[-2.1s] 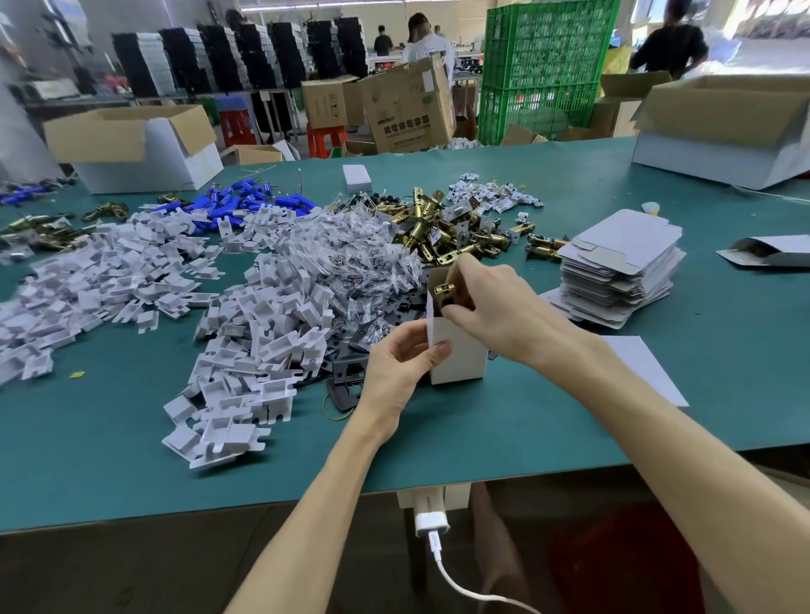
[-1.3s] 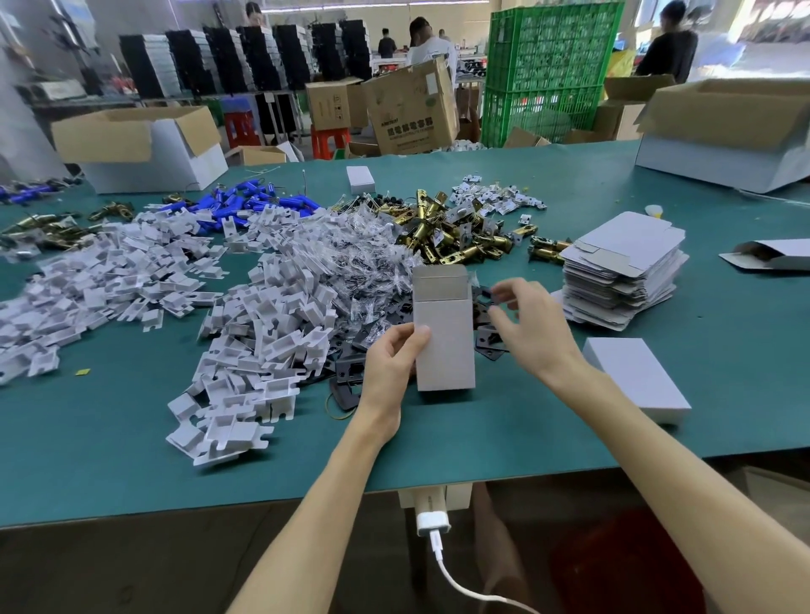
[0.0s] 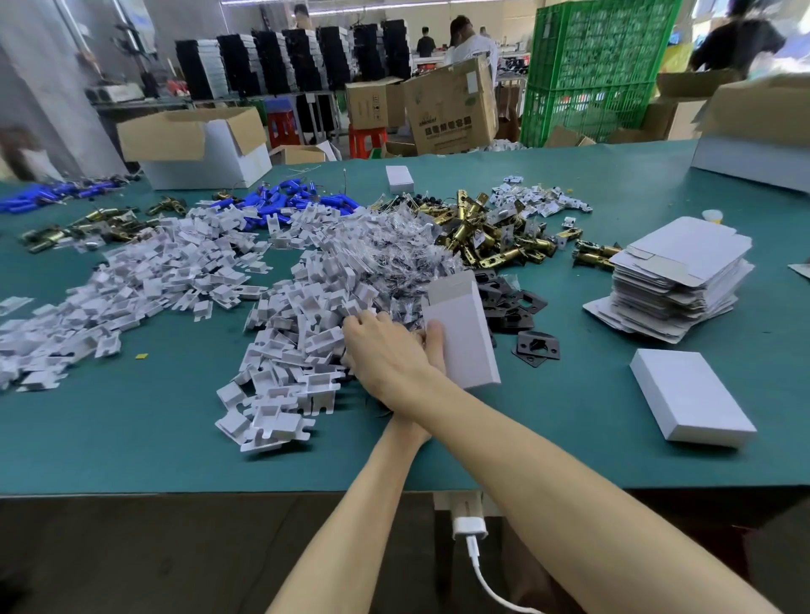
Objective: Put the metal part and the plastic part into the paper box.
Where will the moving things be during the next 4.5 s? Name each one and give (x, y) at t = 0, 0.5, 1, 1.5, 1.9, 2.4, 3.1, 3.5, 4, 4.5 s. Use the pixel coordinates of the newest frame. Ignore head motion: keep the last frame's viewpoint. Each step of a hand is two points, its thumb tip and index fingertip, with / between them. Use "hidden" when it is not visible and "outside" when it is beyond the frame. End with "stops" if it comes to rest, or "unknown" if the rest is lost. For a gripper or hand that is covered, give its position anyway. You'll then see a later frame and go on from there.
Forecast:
white paper box: (462, 348) (470, 366) (471, 345) (470, 338) (470, 338) (472, 340) (474, 342) (490, 347) (493, 352) (499, 356)
black plate with cutout: (538, 343) (538, 343) (538, 343) (533, 343) (532, 350) (562, 342) (554, 353) (528, 271) (498, 301) (501, 303)
small white plastic part: (348, 351) (412, 270) hidden hidden hidden hidden hidden hidden hidden hidden
right hand: (358, 344)/(357, 331) (418, 265)/(414, 257) (490, 281)/(478, 284) (525, 343)/(543, 330) (523, 348)/(539, 346) (576, 329)/(572, 324) (554, 355)/(544, 323) (535, 266)/(522, 235) (517, 286)/(489, 281) (527, 279)/(485, 278)

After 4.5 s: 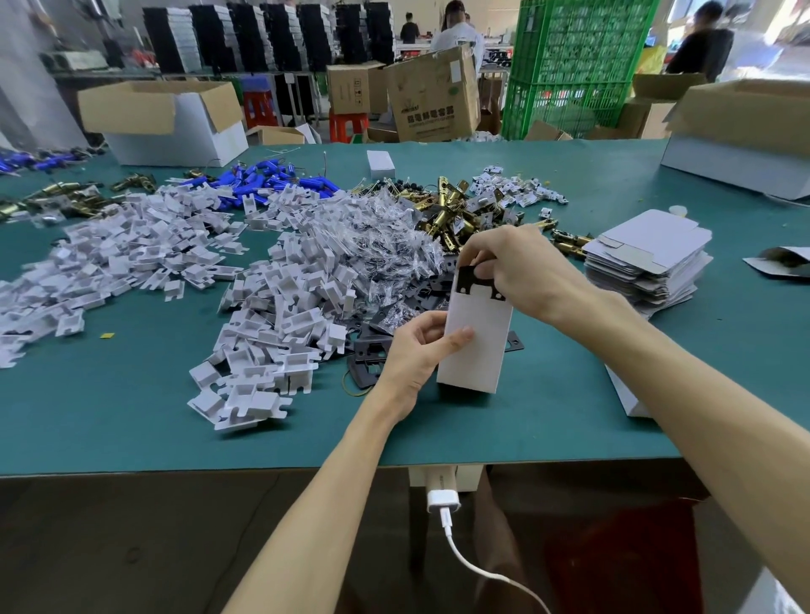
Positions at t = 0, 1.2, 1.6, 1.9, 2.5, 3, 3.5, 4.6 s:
white paper box: (476, 337) (481, 333) (484, 330) (479, 338) (469, 337) (467, 341) (467, 340) (469, 375)
small clear parts bag: hidden hidden hidden (385, 298) (463, 284) hidden hidden hidden
left hand: (469, 330)/(463, 319) (456, 338)/(453, 322) (452, 339)/(450, 331) (462, 338)/(459, 321) (467, 323)/(443, 287) (467, 326)/(448, 286) (464, 323)/(448, 285) (450, 320)/(465, 328)
right hand: (505, 262)/(464, 260) (397, 301)/(403, 305) (404, 312)/(400, 306) (378, 296)/(385, 293) (472, 285)/(476, 283) (479, 282)/(475, 290) (458, 275)/(489, 306) (491, 333)/(483, 340)

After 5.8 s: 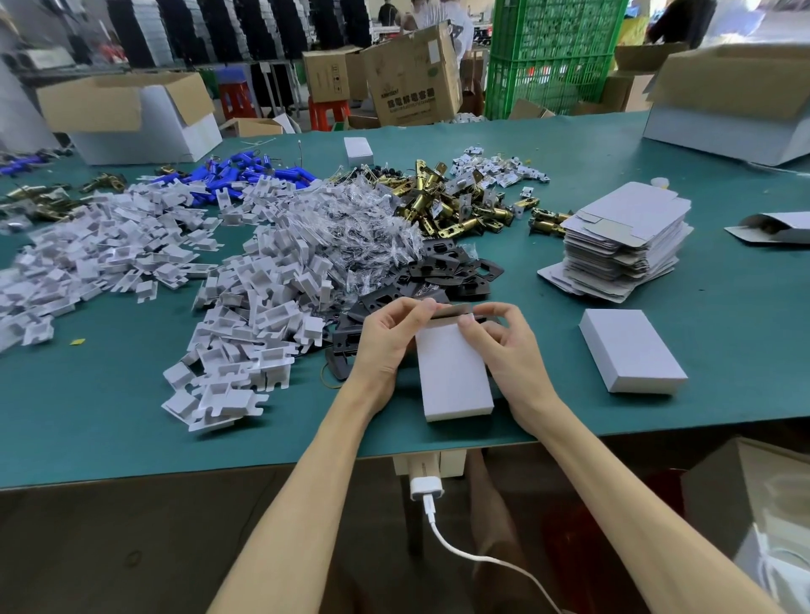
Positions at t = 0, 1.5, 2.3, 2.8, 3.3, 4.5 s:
white paper box: (453, 367) (458, 357) (460, 356) (468, 352) (467, 352) (644, 346)
left hand: (431, 303)/(439, 315) (430, 309)/(419, 320) (434, 307)/(430, 321) (439, 317)/(445, 308) (435, 318)/(446, 310) (427, 306)/(450, 324)
right hand: (462, 316)/(475, 313) (465, 330)/(451, 309) (464, 329)/(454, 309) (473, 322)/(465, 304) (471, 320)/(465, 304) (495, 367)/(490, 332)

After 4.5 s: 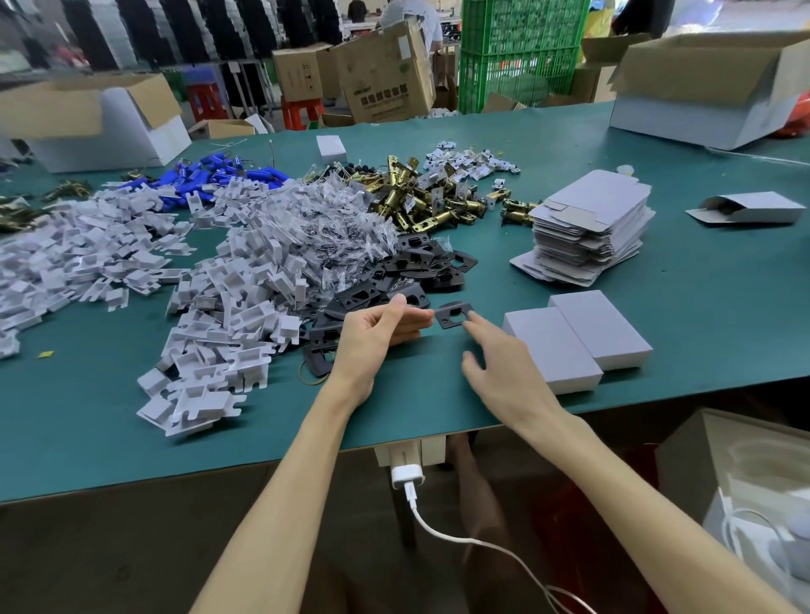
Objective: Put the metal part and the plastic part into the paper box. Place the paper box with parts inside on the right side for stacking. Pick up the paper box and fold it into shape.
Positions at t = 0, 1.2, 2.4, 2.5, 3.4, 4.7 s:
white paper box blank: (594, 199) (595, 195) (389, 284) (392, 279) (388, 281) (389, 289)
left hand: (401, 298)/(425, 315) (401, 296)/(426, 314) (381, 300)/(395, 290) (374, 284)/(400, 285) (415, 295)/(424, 282) (404, 287)/(414, 296)
right hand: (470, 354)/(464, 321) (542, 238)/(574, 208) (416, 330)/(440, 280) (419, 338)/(422, 296) (433, 329)/(429, 295) (436, 325)/(425, 311)

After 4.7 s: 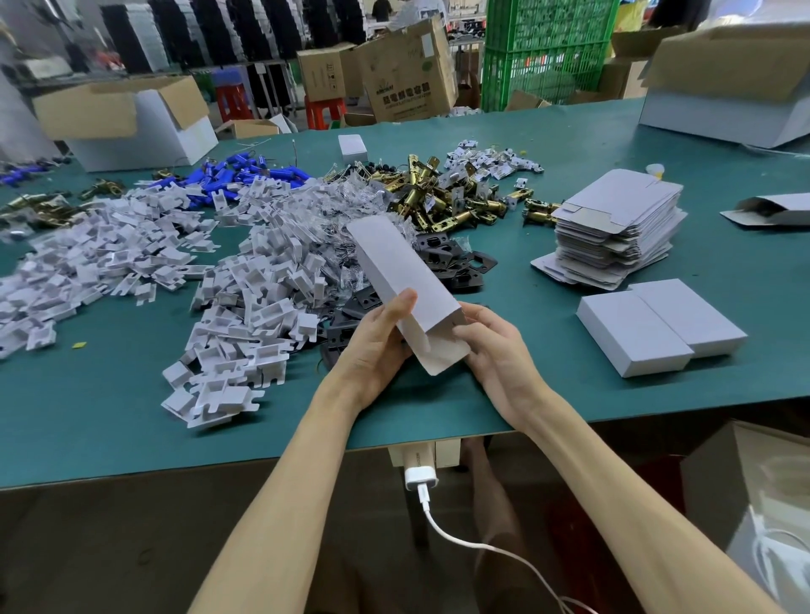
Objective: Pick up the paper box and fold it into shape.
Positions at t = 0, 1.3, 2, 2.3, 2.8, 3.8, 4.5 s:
white paper box blank: (406, 290) (421, 331) (432, 314) (435, 309) (438, 319) (430, 353) (441, 361)
left hand: (422, 288)/(432, 297) (404, 302)/(420, 312) (403, 298)/(428, 303) (400, 298)/(423, 297) (426, 304)/(420, 277) (416, 307)/(422, 318) (414, 306)/(419, 296)
right hand: (453, 327)/(442, 313) (449, 310)/(452, 357) (471, 299)/(452, 334) (469, 301)/(452, 288) (452, 300)/(468, 268) (456, 309)/(448, 321) (451, 312)/(445, 316)

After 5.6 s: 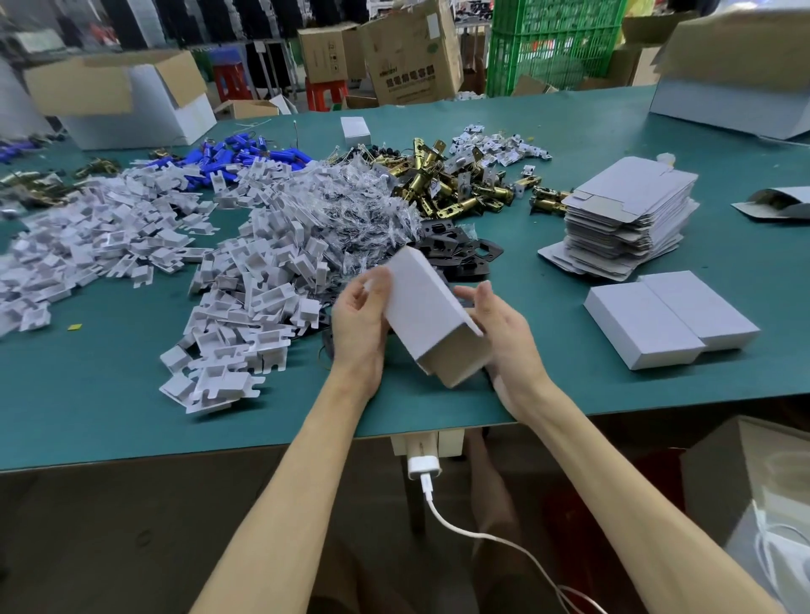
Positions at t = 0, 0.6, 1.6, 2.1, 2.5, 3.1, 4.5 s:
white paper box blank: (430, 314) (462, 283) (471, 281) (469, 291) (469, 291) (455, 289) (442, 291)
left hand: (386, 272)/(392, 277) (409, 288)/(408, 260) (411, 295)/(407, 273) (402, 295)/(406, 274) (404, 302)/(426, 289) (390, 295)/(410, 270) (387, 286)/(396, 276)
right hand: (477, 281)/(450, 293) (512, 284)/(491, 291) (542, 276)/(496, 273) (486, 295)/(484, 286) (483, 301)/(481, 289) (464, 307)/(463, 301) (430, 328)/(471, 255)

